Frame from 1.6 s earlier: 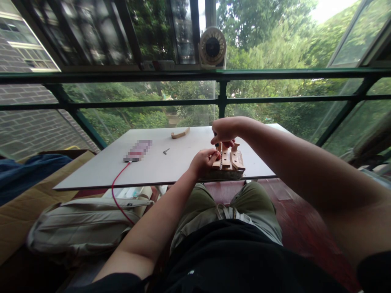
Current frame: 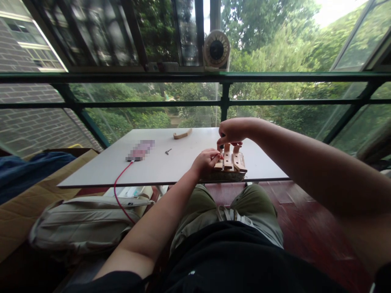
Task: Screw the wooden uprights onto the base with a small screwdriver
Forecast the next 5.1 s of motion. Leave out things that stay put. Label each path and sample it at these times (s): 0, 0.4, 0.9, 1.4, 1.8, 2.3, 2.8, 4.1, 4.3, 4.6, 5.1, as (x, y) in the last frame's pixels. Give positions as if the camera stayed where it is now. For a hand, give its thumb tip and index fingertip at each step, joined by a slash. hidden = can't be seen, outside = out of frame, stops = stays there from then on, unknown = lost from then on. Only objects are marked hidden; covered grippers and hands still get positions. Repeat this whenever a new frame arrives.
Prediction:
small dark-handled screwdriver: (222, 142) (221, 142) (221, 144) (222, 143) (221, 143) (220, 141) (220, 142) (215, 140) stops
left hand: (221, 156)/(223, 160) (221, 156)/(223, 160) (221, 156)/(223, 160) (221, 156)/(223, 160) (221, 156)/(222, 159) (220, 156)/(221, 161) (217, 156)/(222, 160) (215, 155)/(216, 155) stops
right hand: (218, 146)/(229, 145) (218, 145)/(221, 141) (217, 145)/(224, 144) (214, 142)/(232, 145) (214, 141)/(229, 145) (223, 142)/(220, 142) (218, 144)/(223, 143) (221, 142)/(215, 142) stops

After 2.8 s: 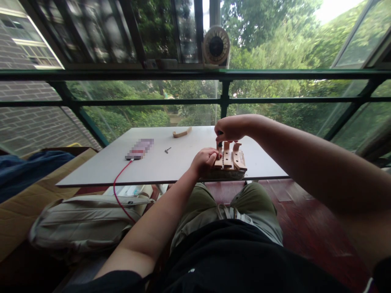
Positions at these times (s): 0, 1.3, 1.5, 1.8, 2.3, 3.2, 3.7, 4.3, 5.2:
left hand: (216, 155)/(222, 159) (214, 153)/(215, 154) (216, 154)/(215, 154) (216, 154)/(215, 155) (217, 154)/(217, 156) stops
right hand: (217, 142)/(223, 141) (221, 141)/(215, 140) (219, 141)/(214, 140) (216, 142)/(214, 140) (211, 141)/(216, 138) (219, 139)/(219, 138) (209, 136)/(221, 137) (208, 135)/(222, 138) (219, 138)/(215, 137)

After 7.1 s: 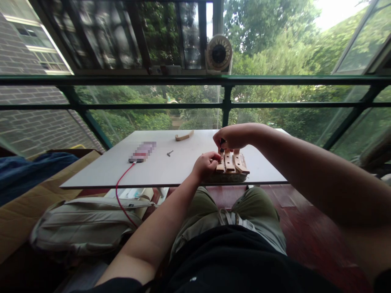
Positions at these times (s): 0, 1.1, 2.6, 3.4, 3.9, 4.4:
right hand: (224, 148)/(221, 150) (227, 149)/(220, 149) (214, 144)/(217, 143) (224, 149)/(223, 146) (218, 142)/(226, 145) (227, 137)/(219, 136)

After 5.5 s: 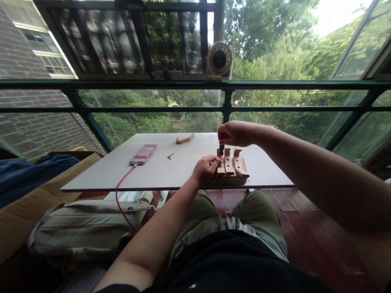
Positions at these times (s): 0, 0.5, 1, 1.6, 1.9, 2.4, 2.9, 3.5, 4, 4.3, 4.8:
small dark-handled screwdriver: (221, 146) (221, 147) (222, 147) (225, 147) (227, 145) (231, 143) (229, 146) (229, 148) (225, 148) stops
left hand: (219, 159)/(222, 165) (220, 160)/(222, 165) (220, 161)/(222, 164) (226, 162)/(225, 162) (227, 161)/(226, 161) (228, 161)/(228, 162) (223, 161)/(225, 162) (223, 163)/(226, 163) (222, 163)/(225, 164) (220, 165)/(225, 164) (220, 162)/(224, 160)
right hand: (222, 143)/(223, 142) (220, 145)/(224, 142) (218, 143)/(227, 142) (219, 141)/(229, 141) (224, 142)/(221, 138) (236, 141)/(228, 136) (228, 142)/(223, 138) (227, 145)/(223, 140) (223, 146)/(220, 141) stops

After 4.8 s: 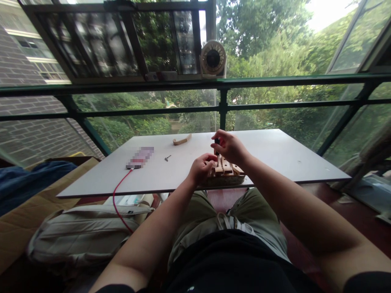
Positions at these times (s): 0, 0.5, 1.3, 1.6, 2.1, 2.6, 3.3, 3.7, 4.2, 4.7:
left hand: (213, 163)/(217, 160) (224, 154)/(219, 154) (220, 154)/(217, 152) (220, 153)/(217, 152) (222, 154)/(220, 153) (221, 152)/(222, 152) (221, 154)/(221, 154) (222, 155)/(220, 153) (220, 153)/(219, 153) (216, 152)/(220, 154)
right hand: (212, 146)/(213, 142) (215, 142)/(216, 139) (238, 146)/(237, 150) (238, 155)/(238, 150) (237, 159)/(235, 156) (233, 157)/(237, 156) (235, 158)/(236, 158) stops

